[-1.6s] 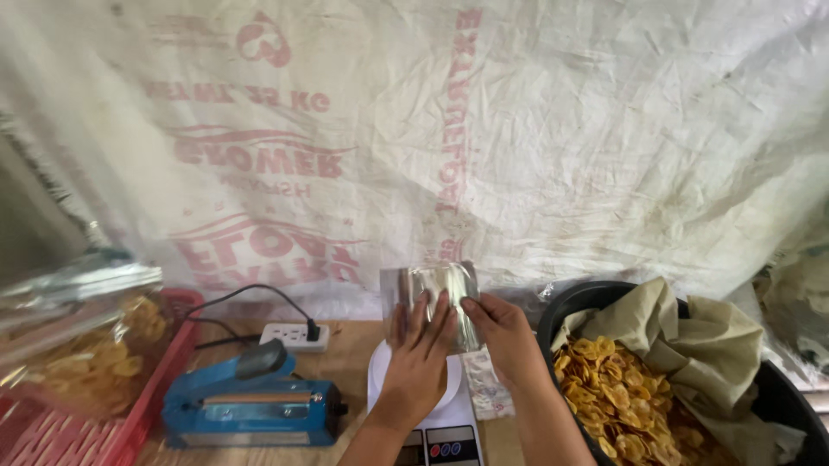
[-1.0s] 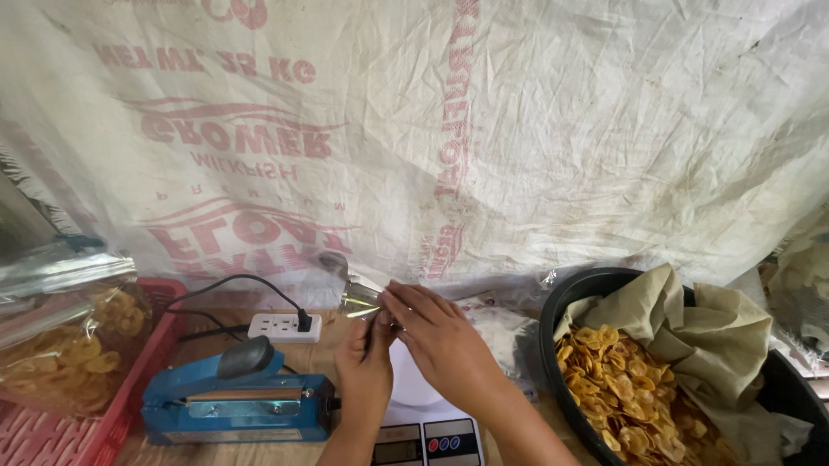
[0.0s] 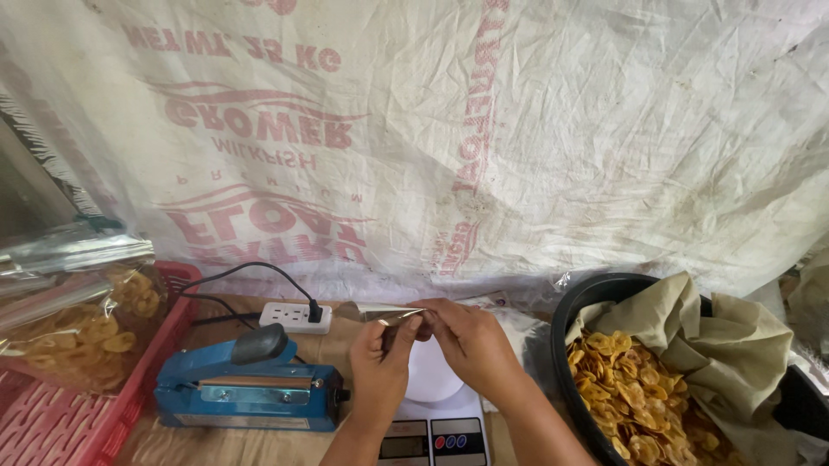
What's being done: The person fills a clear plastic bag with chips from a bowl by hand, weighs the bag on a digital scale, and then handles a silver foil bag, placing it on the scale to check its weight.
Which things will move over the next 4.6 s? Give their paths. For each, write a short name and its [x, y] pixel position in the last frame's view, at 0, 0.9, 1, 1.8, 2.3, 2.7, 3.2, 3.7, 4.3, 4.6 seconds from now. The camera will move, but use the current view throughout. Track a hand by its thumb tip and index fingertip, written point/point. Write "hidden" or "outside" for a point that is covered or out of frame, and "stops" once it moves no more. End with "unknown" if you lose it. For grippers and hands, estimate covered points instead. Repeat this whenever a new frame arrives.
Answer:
silver foil pouch: [392, 315] [401, 313] [410, 312] [380, 324] [444, 291] [468, 289] [436, 289] [458, 287] [452, 299] [441, 289]
left hand: [415, 322]/[419, 318] [418, 324]/[417, 332] [422, 331]/[424, 337] [422, 332]/[421, 329] [382, 299]/[354, 278] [411, 310]/[412, 308] [416, 322]/[410, 328] [449, 348]/[426, 305] [412, 335]/[423, 311] [369, 307]/[377, 294]
right hand: [428, 316]/[417, 302] [438, 309]/[433, 300] [445, 303]/[441, 293] [425, 338]/[421, 316] [506, 310]/[510, 292] [539, 295]/[549, 281] [422, 326]/[439, 301] [450, 325]/[455, 314] [446, 318]/[450, 310] [501, 294]/[519, 271]

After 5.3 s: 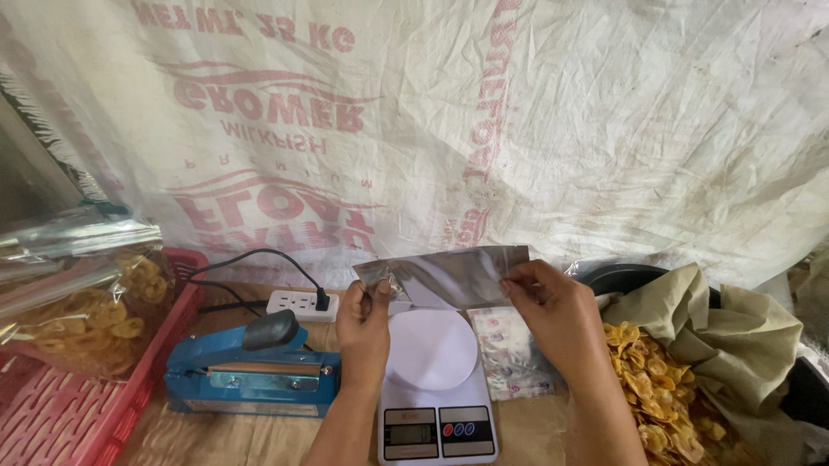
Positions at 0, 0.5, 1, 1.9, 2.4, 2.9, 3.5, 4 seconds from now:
silver foil pouch: [444, 277] [457, 283] [451, 310] [457, 298] [478, 300] [472, 302] [478, 329] [484, 336]
left hand: [386, 282]/[392, 286] [388, 285]/[388, 300] [393, 288]/[392, 275] [393, 285]/[389, 272] [502, 357]/[526, 276] [507, 356]/[486, 270] [487, 371]/[474, 299] [495, 378]/[486, 304]
right hand: [508, 286]/[515, 273] [524, 285]/[522, 277] [508, 324]/[493, 304] [514, 314]/[500, 309] [524, 333]/[516, 308] [504, 334]/[490, 314] [640, 334]/[641, 324] [610, 333]/[608, 314]

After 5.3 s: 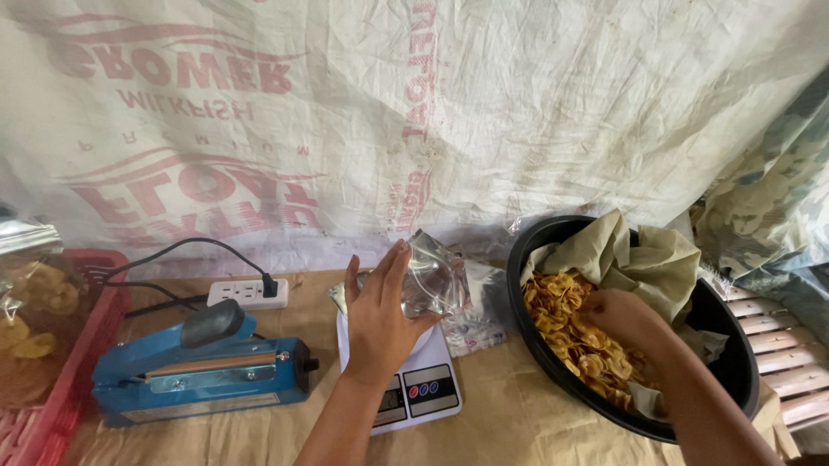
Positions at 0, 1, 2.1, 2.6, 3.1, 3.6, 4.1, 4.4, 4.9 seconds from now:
silver foil pouch: [420, 281] [423, 282] [429, 283] [445, 294] [439, 287] [428, 282] [427, 278] [427, 279] [455, 295]
left hand: [441, 317]/[404, 251] [447, 319]/[409, 254] [447, 321]/[415, 253] [462, 335]/[437, 263] [456, 329]/[427, 258] [447, 319]/[416, 253] [447, 316]/[411, 251] [448, 317]/[412, 250] [472, 339]/[449, 266]
right hand: [578, 316]/[580, 314] [545, 298]/[542, 276] [605, 311]/[597, 306] [584, 287]/[576, 279] [547, 262]/[547, 250] [577, 357]/[575, 308] [590, 314]/[590, 311] [588, 336]/[583, 327] [521, 279]/[509, 268]

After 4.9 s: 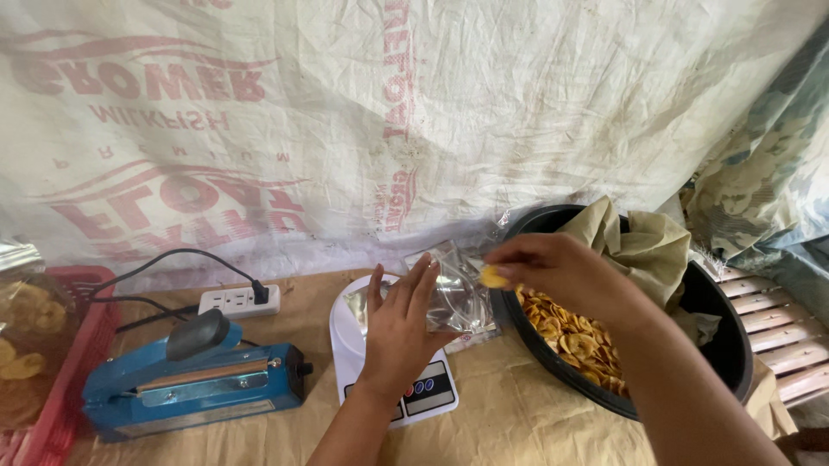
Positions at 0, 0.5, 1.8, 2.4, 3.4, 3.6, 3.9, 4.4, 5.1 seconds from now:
silver foil pouch: [440, 293] [415, 282] [419, 283] stops
left hand: [460, 336]/[432, 265] [439, 314]/[396, 254] [444, 319]/[405, 256] stops
right hand: [506, 273]/[494, 262] [577, 349]/[580, 327] [598, 307]/[593, 297] [604, 307]/[597, 299] [567, 319]/[558, 307] [567, 318]/[562, 306] [563, 321]/[559, 313] stops

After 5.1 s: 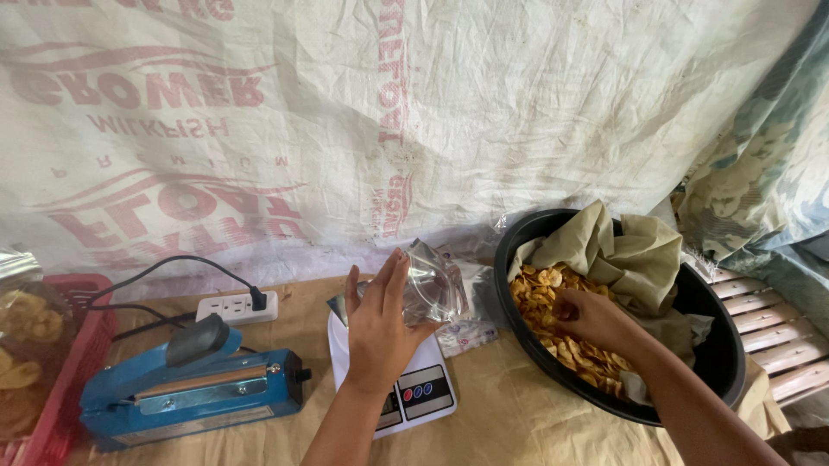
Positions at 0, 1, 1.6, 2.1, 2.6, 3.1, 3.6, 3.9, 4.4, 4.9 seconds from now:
silver foil pouch: [420, 287] [416, 288] [419, 287] [420, 287] [423, 289] [435, 293] [419, 284] [419, 281] [420, 283] [436, 287]
left hand: [441, 324]/[403, 261] [441, 322]/[403, 260] [441, 323]/[403, 260] [442, 324]/[404, 259] [444, 327]/[408, 261] [451, 334]/[420, 264] [442, 318]/[399, 257] [444, 318]/[401, 256] [444, 319]/[404, 256] [456, 332]/[425, 262]
right hand: [553, 325]/[560, 315] [601, 331]/[601, 325] [604, 331]/[606, 319] [605, 300]/[603, 288] [580, 324]/[591, 318] [499, 268]/[498, 260] [543, 340]/[522, 304] [589, 319]/[580, 298] [551, 311]/[542, 299] [488, 264]/[479, 249]

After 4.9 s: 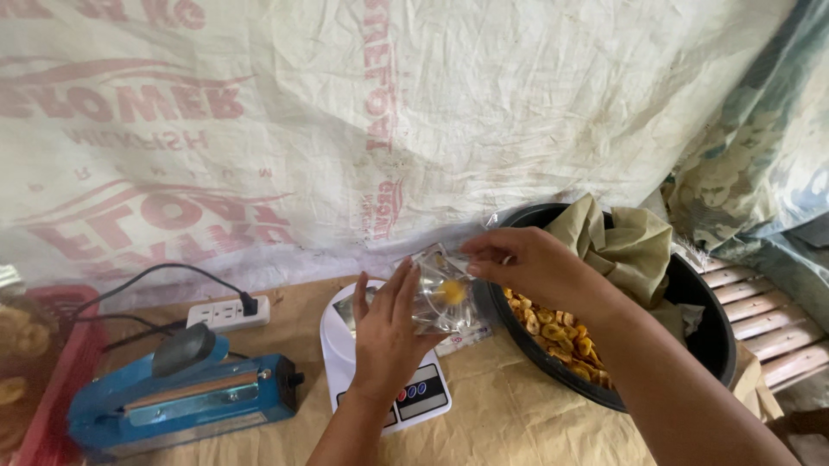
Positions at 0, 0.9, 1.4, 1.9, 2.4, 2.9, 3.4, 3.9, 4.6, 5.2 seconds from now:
left hand: [448, 336]/[414, 268] [440, 328]/[402, 263] [441, 325]/[401, 264] [445, 331]/[407, 264] [440, 326]/[404, 264] [437, 325]/[401, 262] [445, 330]/[410, 264] [444, 327]/[405, 261] stops
right hand: [477, 268]/[468, 252] [574, 302]/[564, 280] [567, 289]/[549, 281] [541, 271]/[524, 265] [532, 280]/[531, 274] [567, 297]/[563, 290] [501, 259]/[498, 250] [556, 296]/[563, 293] [518, 278]/[511, 270] [535, 268]/[540, 255]

